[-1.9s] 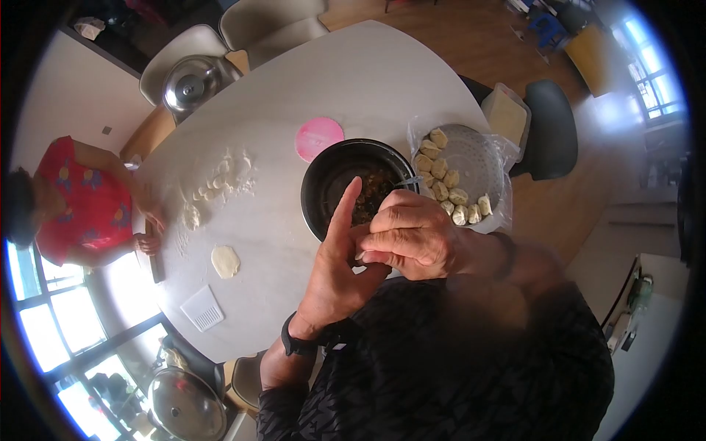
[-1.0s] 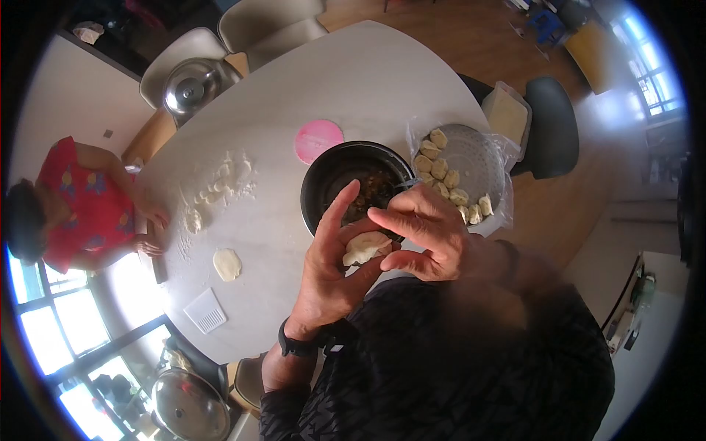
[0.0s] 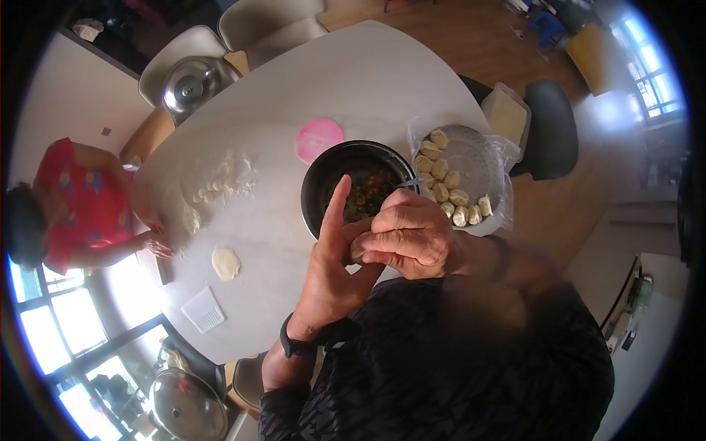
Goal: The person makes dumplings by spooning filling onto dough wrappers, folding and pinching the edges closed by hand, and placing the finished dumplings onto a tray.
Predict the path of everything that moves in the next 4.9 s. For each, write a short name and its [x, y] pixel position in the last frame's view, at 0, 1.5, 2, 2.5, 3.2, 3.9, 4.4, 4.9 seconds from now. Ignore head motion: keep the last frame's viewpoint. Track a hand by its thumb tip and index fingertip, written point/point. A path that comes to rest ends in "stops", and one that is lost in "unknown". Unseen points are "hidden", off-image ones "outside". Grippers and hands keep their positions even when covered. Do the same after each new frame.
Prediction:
pleated dumpling: [360, 250] [411, 243] [473, 148] [454, 131] stops
dumpling dough wrapper: [225, 262] [225, 262] [225, 262] [225, 262] [225, 262] [225, 263] [226, 272] [257, 261]
metal spoon: [407, 184] [407, 184] [407, 184] [407, 184] [407, 184] [377, 212] [376, 230] [389, 223]
left hand: [382, 261]/[342, 180] [430, 268]/[407, 189] [382, 220]/[374, 189] [312, 223]/[306, 203] [230, 288]/[227, 280] [226, 265]/[223, 266] [227, 281]/[222, 263] [242, 262]/[249, 248]
right hand: [367, 270]/[360, 241] [418, 261]/[411, 232] [468, 150]/[469, 151] [457, 135]/[461, 128] [437, 165]/[437, 153] [380, 218]/[376, 213] [380, 236]/[374, 233] [408, 209]/[399, 213]

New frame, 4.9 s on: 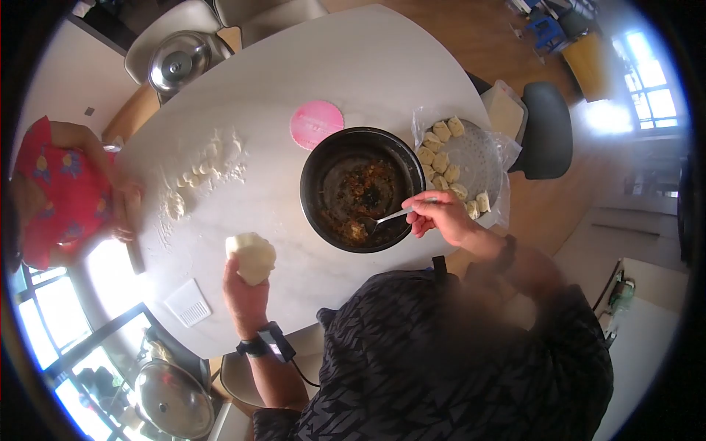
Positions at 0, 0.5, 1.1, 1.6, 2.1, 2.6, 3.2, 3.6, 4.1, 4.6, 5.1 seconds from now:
dumpling dough wrapper: [252, 257] [306, 242] [339, 225] [341, 226] [302, 228] [313, 227] [350, 228] [351, 231] [357, 227] [366, 229] [372, 231]
metal spoon: [392, 216] [403, 192] [377, 211] [381, 203] [405, 196] [404, 204] hidden hidden hidden hidden hidden
left hand: [234, 256]/[240, 240] [293, 245]/[298, 222] [332, 252]/[334, 198] [331, 253]/[336, 201] [300, 252]/[294, 207] [305, 256]/[300, 207] [334, 229]/[343, 200] [334, 221]/[345, 204] [350, 218]/[353, 214] [359, 222]/[358, 217] [359, 225]/[361, 218]
right hand: [415, 203]/[405, 207] [445, 180]/[430, 181] [428, 210]/[414, 205] [444, 205]/[428, 198] [430, 197]/[425, 193] [415, 212]/[416, 199] [382, 247]/[371, 244] [376, 244]/[374, 236] [368, 226]/[371, 214] [373, 220]/[382, 208] [371, 224]/[379, 216]

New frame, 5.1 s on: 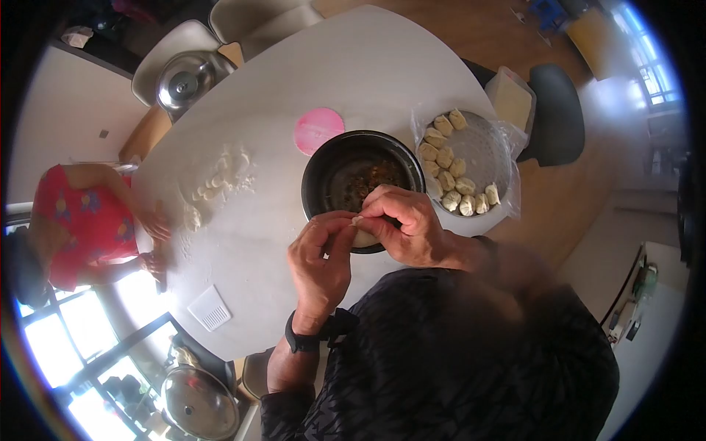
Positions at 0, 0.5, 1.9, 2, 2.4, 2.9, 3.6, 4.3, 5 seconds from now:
dumpling dough wrapper: [363, 233] [351, 225] [373, 244] [372, 242] [372, 239] [383, 258] [416, 318] [519, 287] [495, 285]
left hand: [348, 227]/[349, 221] [322, 224]/[327, 220] [360, 240]/[362, 236] [361, 238]/[363, 236] [352, 268]/[338, 237] [347, 264]/[352, 257] [394, 325]/[403, 317] [503, 293]/[510, 279] [484, 284]/[487, 267]
right hand: [357, 226]/[364, 218] [372, 239]/[364, 212] [378, 246]/[376, 229] [377, 246]/[375, 230] [405, 241]/[403, 230] [411, 263]/[409, 250] [437, 316]/[440, 309] [526, 289]/[526, 275] [496, 281]/[498, 278]

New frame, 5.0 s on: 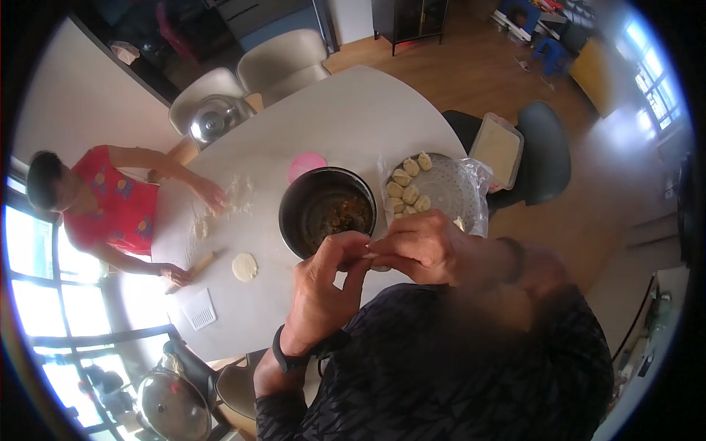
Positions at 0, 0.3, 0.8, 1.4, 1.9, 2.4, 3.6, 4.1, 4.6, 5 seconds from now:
dumpling dough wrapper: [377, 260] [341, 256] [313, 270] [321, 276] [334, 278] [341, 281] [336, 267] [352, 263] [410, 240] [451, 169]
left hand: [370, 261]/[361, 238] [356, 272]/[339, 215] [330, 282]/[310, 212] [336, 286]/[312, 214] [346, 290]/[322, 221] [363, 292]/[345, 228] [355, 278]/[334, 202] [363, 274]/[357, 217] [393, 267]/[395, 218] [361, 256]/[357, 224]
right hand: [382, 260]/[373, 250] [342, 255]/[340, 243] [303, 268]/[301, 260] [317, 278]/[309, 268] [325, 283]/[322, 270] [351, 285]/[346, 268] [337, 274]/[332, 255] [358, 278]/[354, 242] [405, 255]/[408, 226] [443, 171]/[451, 161]

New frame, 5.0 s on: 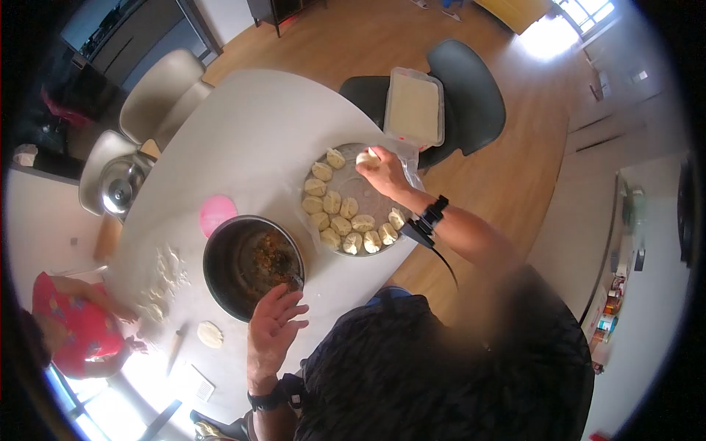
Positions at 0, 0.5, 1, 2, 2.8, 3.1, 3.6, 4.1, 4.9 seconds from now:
dumpling dough wrapper: [367, 160] [354, 153] stops
dumpling dough wrapper: [210, 334] [210, 334] [210, 334] [196, 342] [202, 343] [204, 344] [214, 342] [221, 347] [235, 339]
metal spoon: [293, 279] [293, 279] [293, 280] [239, 257] [273, 276] [274, 285] [274, 291] [278, 275] [253, 310]
left hand: [300, 323]/[281, 285] [227, 346]/[219, 329] [209, 347]/[204, 344] [194, 351]/[191, 348] [193, 350]/[190, 336] [195, 351]/[191, 337] [202, 350]/[206, 333] [206, 355]/[210, 334] [231, 360]/[227, 323]
right hand: [358, 168]/[365, 151] [363, 178]/[363, 176] [294, 292]/[293, 285] [233, 260]/[229, 257] [270, 281]/[273, 279] [274, 290]/[271, 287] [272, 294]/[272, 290] [282, 252]/[280, 260] [279, 300]/[264, 301]

